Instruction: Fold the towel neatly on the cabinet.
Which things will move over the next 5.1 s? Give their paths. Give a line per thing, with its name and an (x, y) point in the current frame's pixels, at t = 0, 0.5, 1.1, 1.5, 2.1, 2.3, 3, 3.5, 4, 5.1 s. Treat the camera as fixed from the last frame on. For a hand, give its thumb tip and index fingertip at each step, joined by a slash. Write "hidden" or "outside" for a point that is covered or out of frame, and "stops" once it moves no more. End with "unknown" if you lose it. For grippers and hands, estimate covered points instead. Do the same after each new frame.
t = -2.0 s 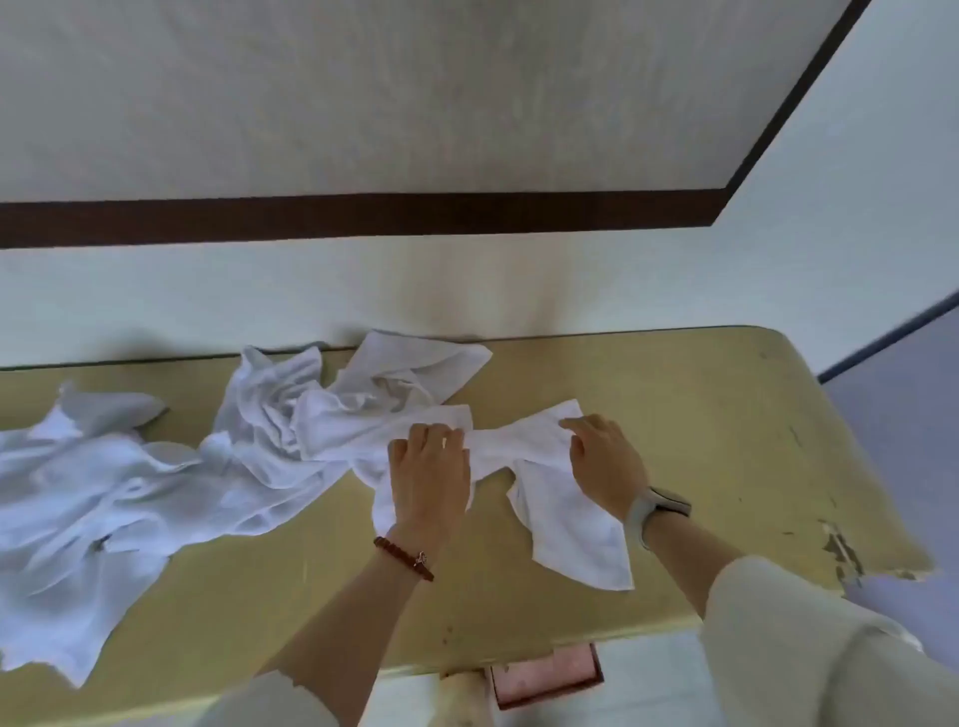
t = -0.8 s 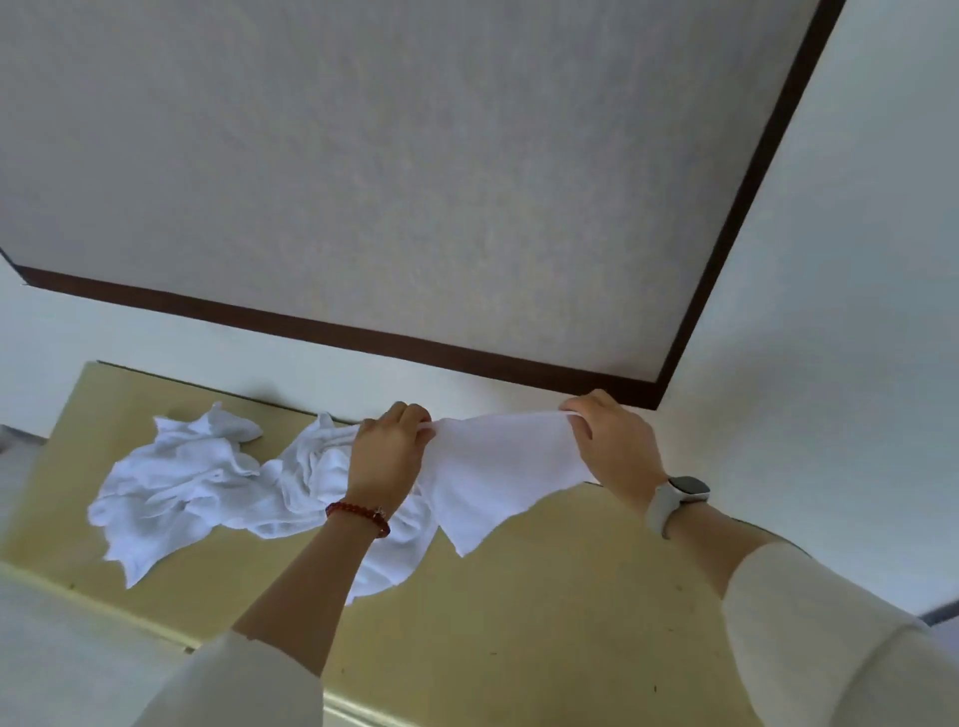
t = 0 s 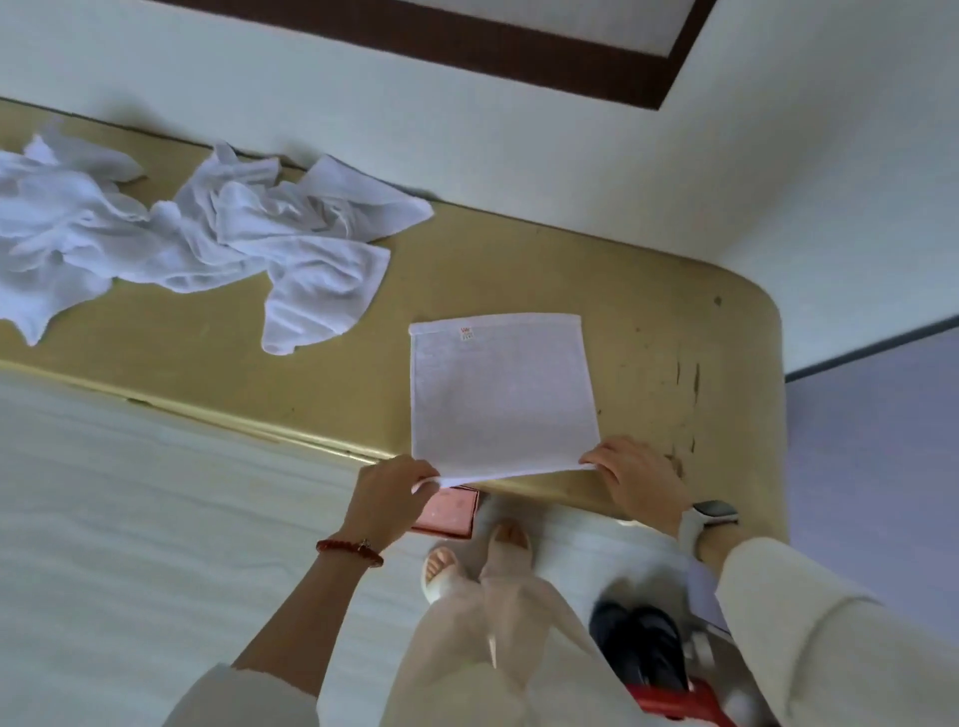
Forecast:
small white towel: (502, 397) (505, 376) (503, 371) (496, 369) (496, 370) (497, 372) (495, 370) (476, 363) (456, 360) (454, 357)
left hand: (433, 474)/(438, 476) (417, 352)/(415, 345) (415, 331)/(413, 327) (430, 328)/(429, 318) (456, 323)/(460, 332) (450, 337)/(460, 332) (467, 369)/(448, 341) (444, 371)/(440, 362) (477, 430)/(479, 419) (454, 442)/(457, 437)
right hand: (600, 461)/(584, 466) (594, 334)/(587, 326) (582, 325)/(573, 325) (548, 318)/(541, 315) (512, 318)/(508, 331) (510, 320)/(505, 324) (494, 359)/(491, 328) (564, 367)/(551, 357) (538, 397)/(534, 398) (526, 408)/(527, 409)

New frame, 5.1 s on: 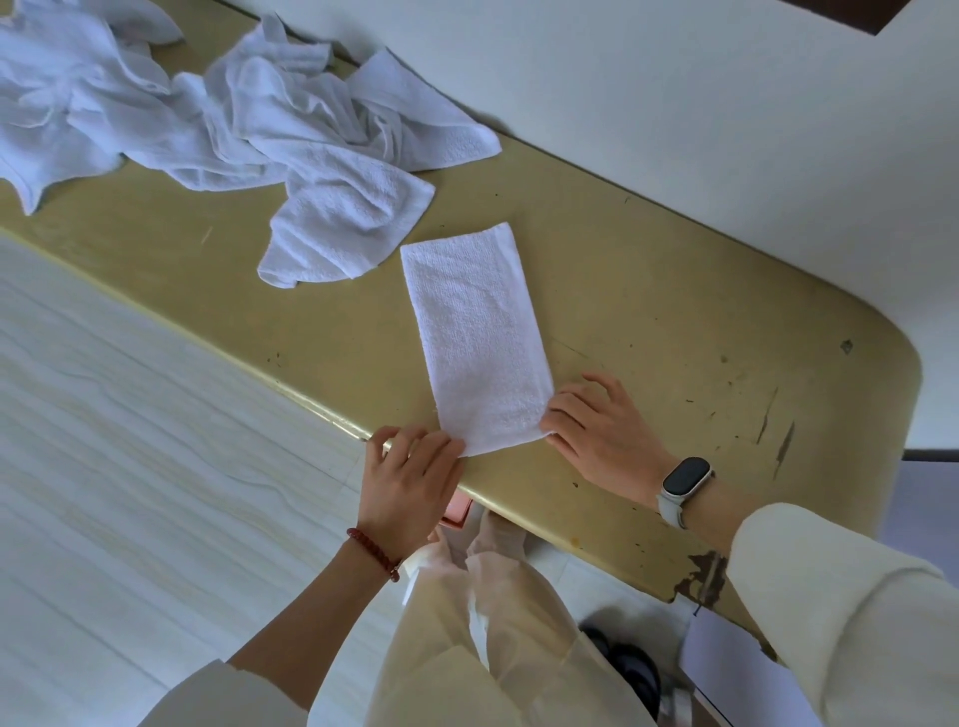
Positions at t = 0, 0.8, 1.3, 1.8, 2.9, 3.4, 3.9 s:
small white towel: (478, 339) (486, 358) (489, 338) stops
left hand: (452, 443)/(456, 439) (446, 408)/(451, 393) (423, 306)/(427, 302) (421, 305)/(427, 314) (440, 384)/(426, 369) (471, 344)/(439, 314) (450, 351)/(428, 316)
right hand: (551, 424)/(552, 425) (564, 393)/(537, 383) (526, 273)/(515, 272) (527, 288)/(512, 272) (461, 333)/(449, 298) (493, 328)/(488, 293) (532, 303)/(535, 301)

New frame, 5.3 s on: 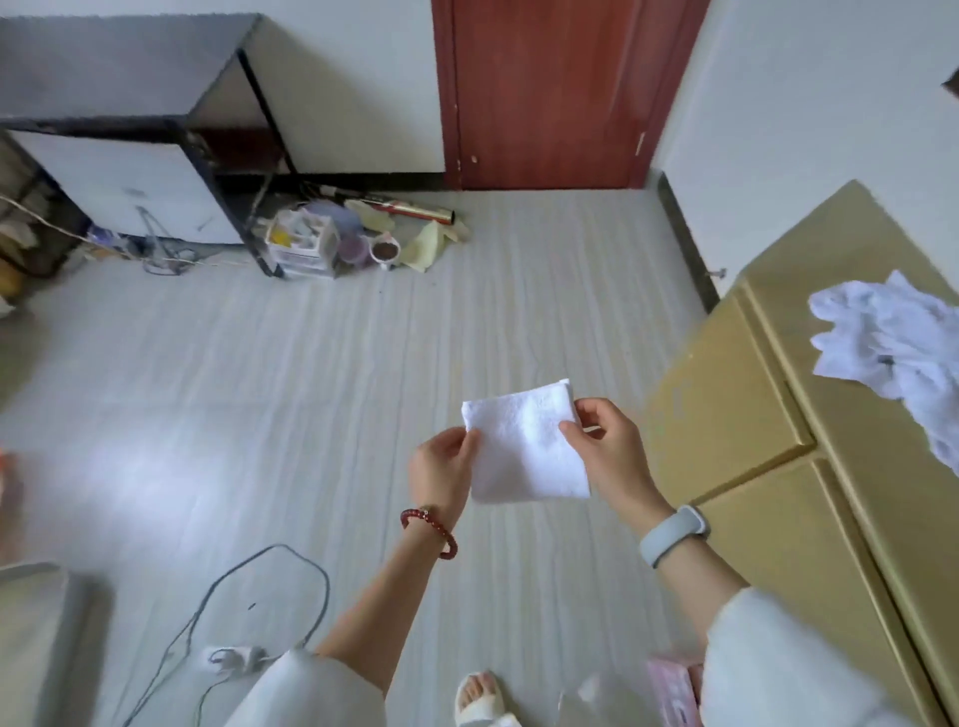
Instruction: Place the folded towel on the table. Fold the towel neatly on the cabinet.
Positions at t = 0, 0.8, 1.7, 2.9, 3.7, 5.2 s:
small white towel: (524, 444) (150, 145) (35, 22) outside outside hidden
left hand: (478, 435)/(465, 464) (124, 168)/(131, 172) (36, 46)/(48, 56) (127, 28)/(135, 34) outside (819, 419)/(833, 438)
right hand: (563, 424)/(566, 415) (200, 155)/(203, 154) (83, 41)/(85, 44) (146, 34)/(158, 39) outside (810, 574)/(808, 560)

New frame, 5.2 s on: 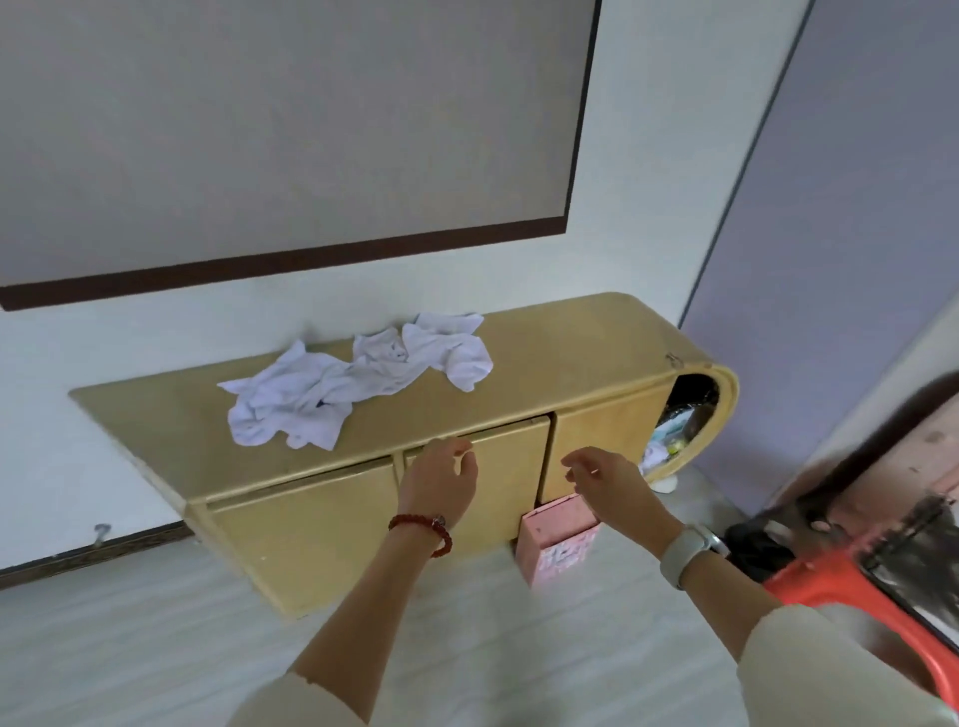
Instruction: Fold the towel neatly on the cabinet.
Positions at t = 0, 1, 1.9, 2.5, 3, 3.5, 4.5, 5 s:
small white towel: (457, 357) (456, 336) (510, 257) (573, 314) (577, 337) (562, 350) stops
left hand: (466, 452)/(471, 445) (433, 363)/(431, 354) (466, 246)/(455, 260) (569, 359)/(568, 370) (541, 378)/(542, 377) (514, 384)/(511, 387) (521, 372)/(526, 372) (520, 378)/(527, 374)
right hand: (576, 466)/(559, 467) (466, 340)/(455, 331) (504, 226)/(496, 229) (599, 322)/(596, 331) (576, 331)/(571, 334) (555, 336)/(550, 340) (538, 355)/(538, 361) (533, 351)/(532, 361)

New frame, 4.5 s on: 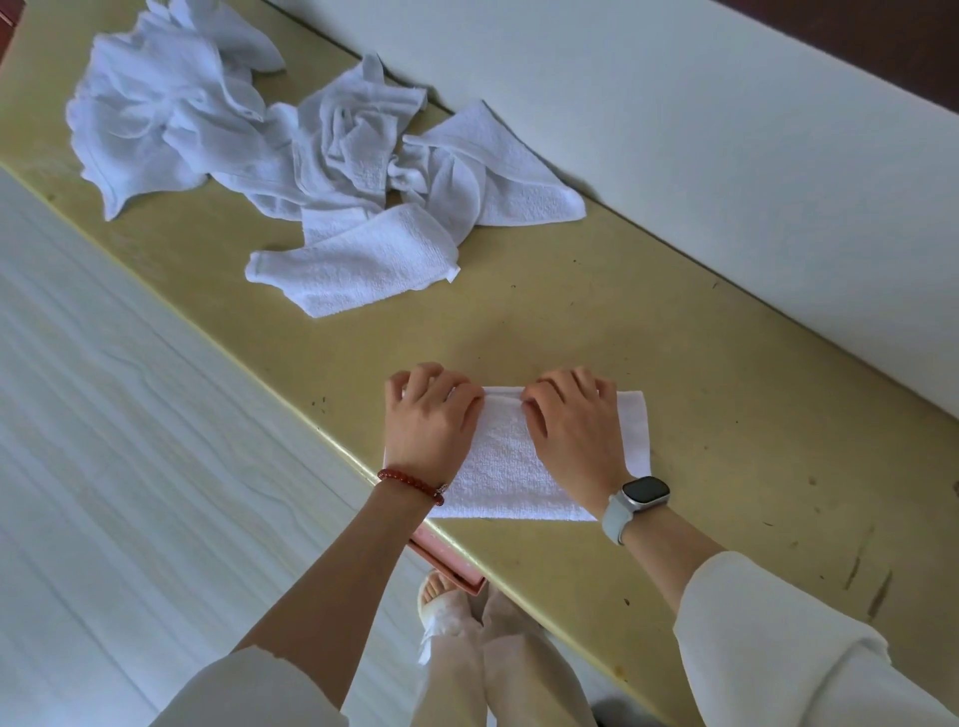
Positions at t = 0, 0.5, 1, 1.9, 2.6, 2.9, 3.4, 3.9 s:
small white towel: (514, 453) (515, 448) (513, 446) (521, 441) (473, 426) (470, 424) (473, 424) (479, 429)
left hand: (465, 387)/(471, 395) (459, 391)/(471, 399) (459, 386)/(469, 392) (471, 443)/(469, 416) (495, 525)/(493, 516) (502, 550)/(489, 515) (460, 558)/(481, 516) (455, 555)/(477, 518)
right hand: (534, 394)/(532, 400) (534, 377)/(527, 388) (538, 375)/(532, 383) (596, 399)/(582, 378) (581, 525)/(565, 517) (578, 509)/(561, 510) (589, 520)/(567, 507) (589, 522)/(568, 512)

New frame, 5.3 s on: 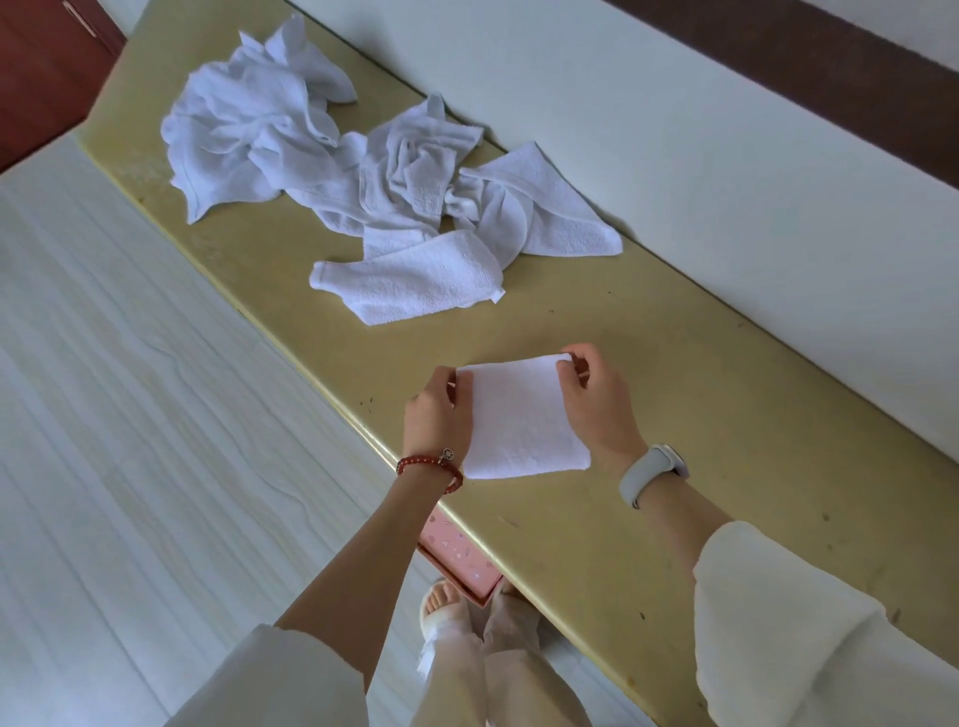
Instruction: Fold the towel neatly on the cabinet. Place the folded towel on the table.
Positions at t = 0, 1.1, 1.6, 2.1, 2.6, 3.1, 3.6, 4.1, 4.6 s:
small white towel: (521, 415) (510, 415) (511, 417) (517, 419) (518, 420) (518, 416) (456, 395) (27, 547) outside
left hand: (459, 370)/(464, 385) (454, 427)/(453, 420) (463, 449)/(448, 424) (506, 437)/(494, 396) (508, 430)/(492, 391) (498, 434)/(473, 393) (395, 395)/(421, 397) outside outside
right hand: (564, 356)/(558, 354) (513, 409)/(502, 386) (503, 421)/(491, 384) (550, 449)/(536, 407) (570, 401)/(580, 402) (548, 397)/(566, 409) (475, 356)/(467, 338) (65, 498)/(78, 481) outside

